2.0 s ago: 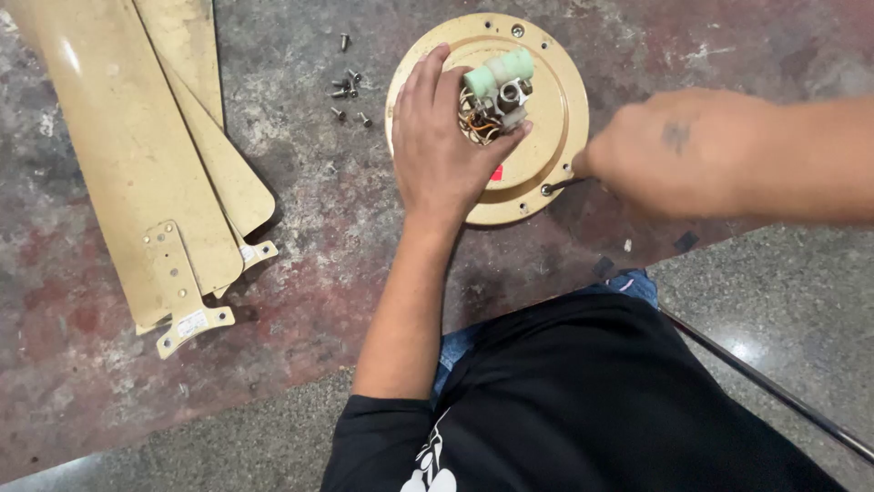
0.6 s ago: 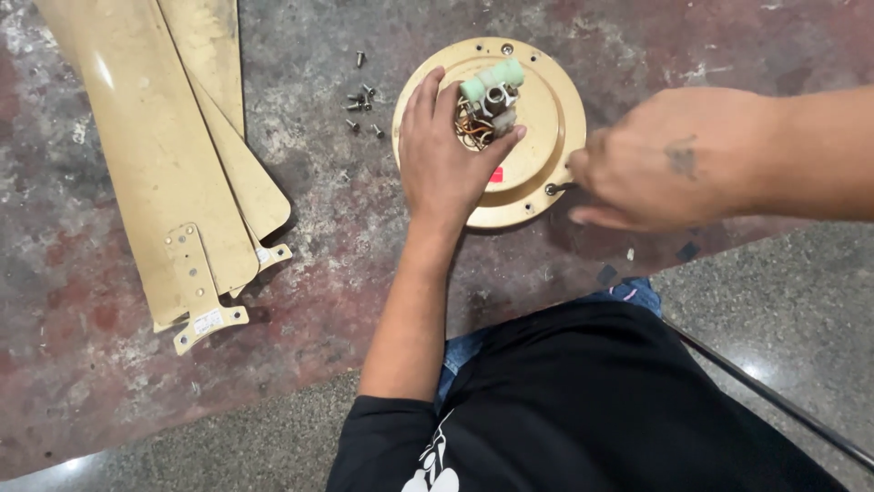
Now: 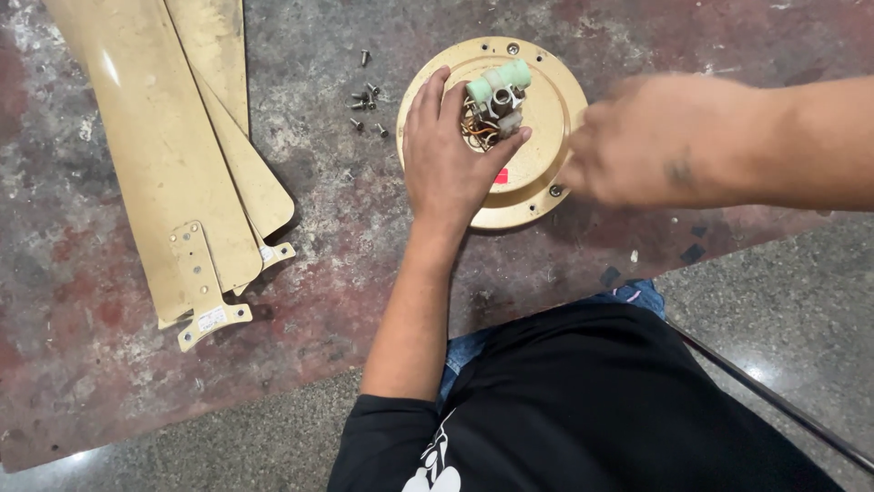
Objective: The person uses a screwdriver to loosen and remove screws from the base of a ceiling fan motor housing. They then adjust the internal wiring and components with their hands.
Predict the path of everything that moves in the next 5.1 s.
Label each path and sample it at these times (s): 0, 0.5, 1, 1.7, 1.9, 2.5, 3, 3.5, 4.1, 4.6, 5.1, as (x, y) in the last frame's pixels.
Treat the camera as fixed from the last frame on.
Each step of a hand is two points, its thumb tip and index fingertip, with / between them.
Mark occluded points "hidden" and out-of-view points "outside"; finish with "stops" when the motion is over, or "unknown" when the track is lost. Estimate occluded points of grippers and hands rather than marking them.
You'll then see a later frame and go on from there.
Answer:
dark green screwdriver: (586, 183) (573, 182) (589, 174) (594, 158) (599, 168) (603, 165) (608, 171) (610, 175) (601, 200) (611, 158) (605, 151)
left hand: (529, 138)/(463, 84) (527, 138)/(459, 84) (524, 139)/(455, 86) (521, 138)/(457, 86) (522, 140)/(456, 88) (520, 142)/(455, 90) (520, 142)/(453, 91) (520, 144)/(451, 93) stops
right hand: (632, 171)/(617, 158) (637, 164)/(606, 142) (624, 184)/(628, 140) (628, 159)/(624, 126) (633, 174)/(632, 133) (632, 179)/(634, 143) (641, 179)/(606, 146) (652, 180)/(628, 148) (571, 220)/(606, 159) (599, 168)/(643, 126) (601, 172)/(633, 129)

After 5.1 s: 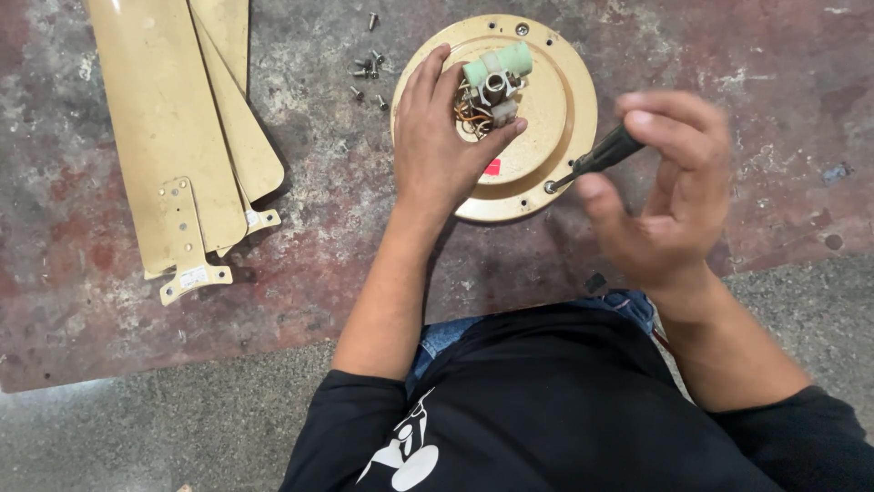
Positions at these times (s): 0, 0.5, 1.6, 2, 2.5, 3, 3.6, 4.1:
dark green screwdriver: (606, 152) (615, 147) (612, 157) (610, 152) (624, 165) (611, 165) (762, 133) (579, 192)
left hand: (523, 131)/(459, 68) (522, 131)/(460, 68) (521, 131)/(455, 69) (522, 132)/(456, 70) (520, 132)/(458, 70) (522, 133)/(457, 71) (546, 212)/(559, 181) (555, 208)/(546, 188)
right hand: (600, 174)/(639, 130) (610, 156)/(674, 113) (629, 159)/(665, 123) (604, 168)/(673, 127) (610, 175)/(677, 127) (619, 167)/(650, 124) (796, 133)/(834, 99) (576, 201)/(572, 172)

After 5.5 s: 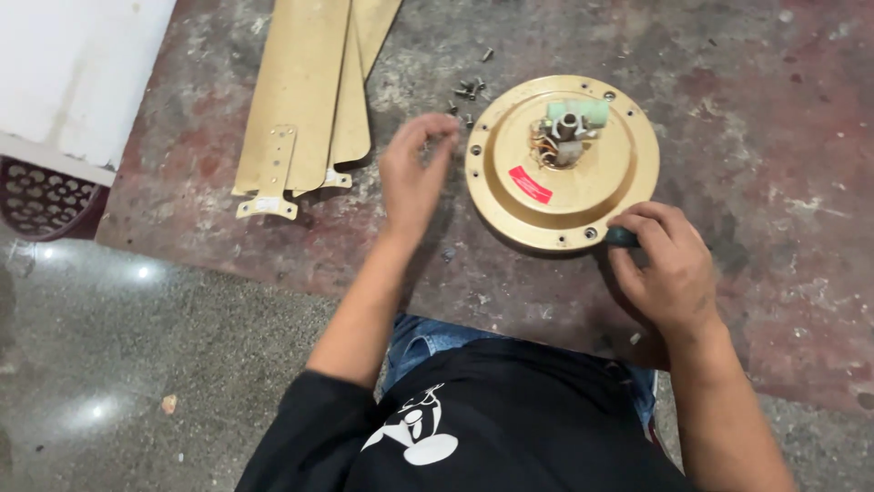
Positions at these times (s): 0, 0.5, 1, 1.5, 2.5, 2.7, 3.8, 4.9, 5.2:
dark green screwdriver: (621, 236) (618, 238) (634, 249) (684, 240) (697, 243) (709, 252) (793, 244) (649, 272) (642, 266)
round beige fan motor housing: (561, 163) (561, 163) (561, 163) (550, 180) (555, 186) (557, 188) (565, 204) stops
small metal screw: (609, 96) (609, 96) (609, 96) (609, 96) (609, 96) (609, 96) (609, 96) (569, 282) (568, 283)
left hand: (452, 139)/(450, 127) (447, 120)/(445, 112) (482, 171)/(465, 134) (606, 166)/(603, 112) (598, 193)/(562, 127) (596, 191)/(567, 127) (590, 227)/(597, 152) stops
right hand: (615, 242)/(618, 223) (612, 238)/(612, 224) (618, 239)/(630, 232) (662, 227)/(682, 223) (671, 228)/(698, 218) (676, 235)/(701, 224) (786, 226)/(815, 215) (739, 282)/(668, 287) (713, 272)/(656, 275)

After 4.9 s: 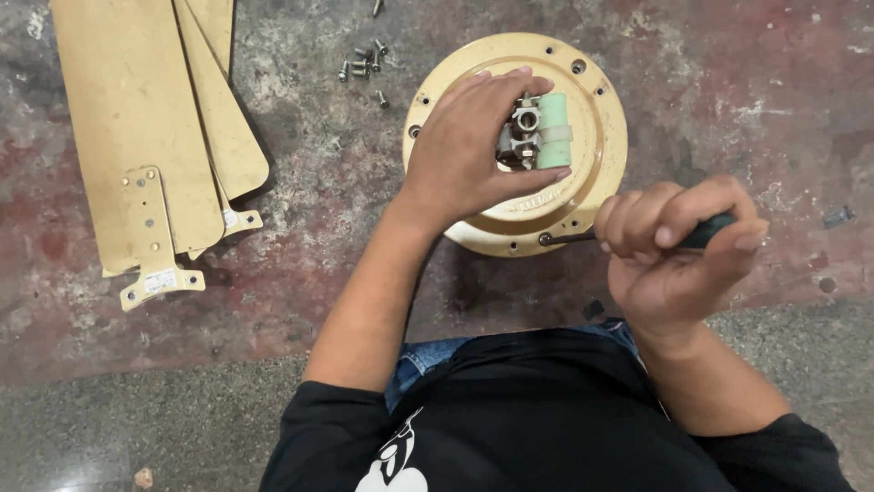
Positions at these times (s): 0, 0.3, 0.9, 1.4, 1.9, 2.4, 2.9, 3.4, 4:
dark green screwdriver: (649, 234) (643, 233) (610, 238) (608, 223) (597, 215) (569, 230) (562, 235) (574, 235) (570, 234)
small metal screw: (545, 239) (540, 242) (528, 256) (553, 256) (555, 251) (536, 247) (545, 252) (547, 240) (555, 258)
left hand: (561, 174)/(541, 82) (560, 175)/(540, 83) (562, 178)/(544, 88) (566, 163)/(527, 79) (567, 160)/(527, 79) (561, 161)/(527, 82) (564, 161)/(530, 76) (560, 155)/(530, 69) (561, 154)/(525, 70)
right hand: (770, 242)/(668, 241) (741, 239)/(655, 232) (649, 230)/(607, 242) (626, 219)/(649, 202) (619, 231)/(649, 232) (629, 299)/(583, 221) (607, 258)/(612, 252) (627, 272)/(594, 240) (622, 257)/(572, 206)

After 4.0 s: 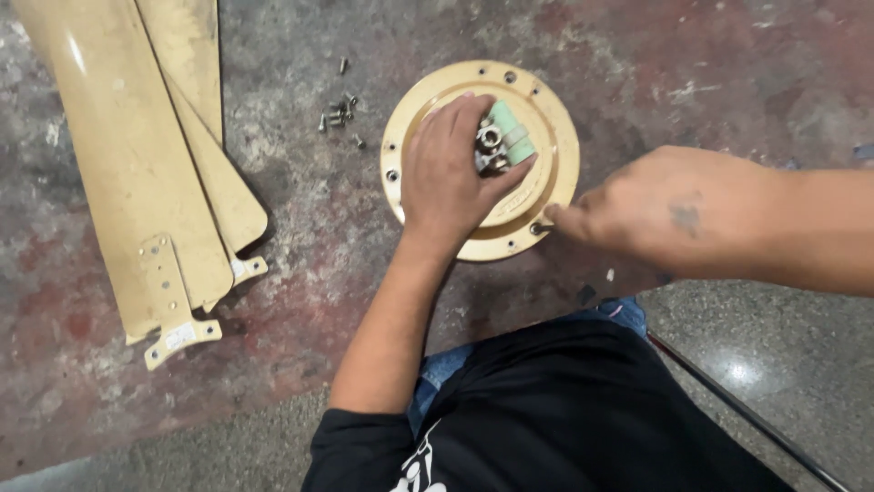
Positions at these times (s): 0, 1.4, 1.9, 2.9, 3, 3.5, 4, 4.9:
dark green screwdriver: (550, 227) (543, 226) (577, 208) (567, 213) (570, 208) (595, 179) (553, 208) (596, 209)
left hand: (529, 163)/(484, 100) (529, 164)/(485, 99) (532, 159)/(486, 95) (529, 144)/(478, 84) (530, 146)/(475, 84) (529, 144)/(475, 83) (528, 142)/(469, 81) (520, 147)/(466, 84)
right hand: (598, 236)/(547, 204) (625, 245)/(595, 220) (577, 217)/(559, 203) (595, 225)/(619, 218) (584, 223)/(587, 221) (616, 193)/(603, 171) (607, 186)/(559, 164) (559, 234)/(597, 164)

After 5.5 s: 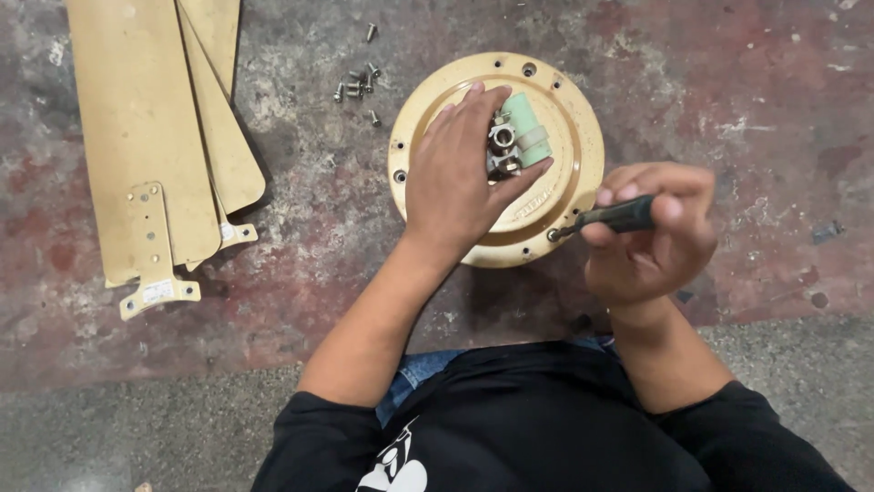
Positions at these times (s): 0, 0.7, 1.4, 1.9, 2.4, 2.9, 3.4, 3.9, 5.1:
dark green screwdriver: (615, 216) (540, 202) (585, 206) (575, 225) (586, 204) (583, 200) (597, 207) (601, 203) (597, 197)
small metal screw: (553, 234) (531, 261) (553, 244) (552, 252) (549, 243) (548, 236) stops
left hand: (545, 167)/(499, 91) (537, 162)/(497, 79) (543, 157)/(493, 77) (540, 158)/(491, 80) (541, 158)/(493, 77) (541, 152)/(494, 71) (541, 151)/(494, 69) stops
right hand: (591, 243)/(664, 201) (537, 212)/(556, 181) (580, 214)/(621, 170) (587, 228)/(599, 204) (569, 205)/(618, 174) (599, 203)/(608, 170) (604, 215)/(641, 177) (574, 200)/(635, 174) (611, 213)/(641, 161)

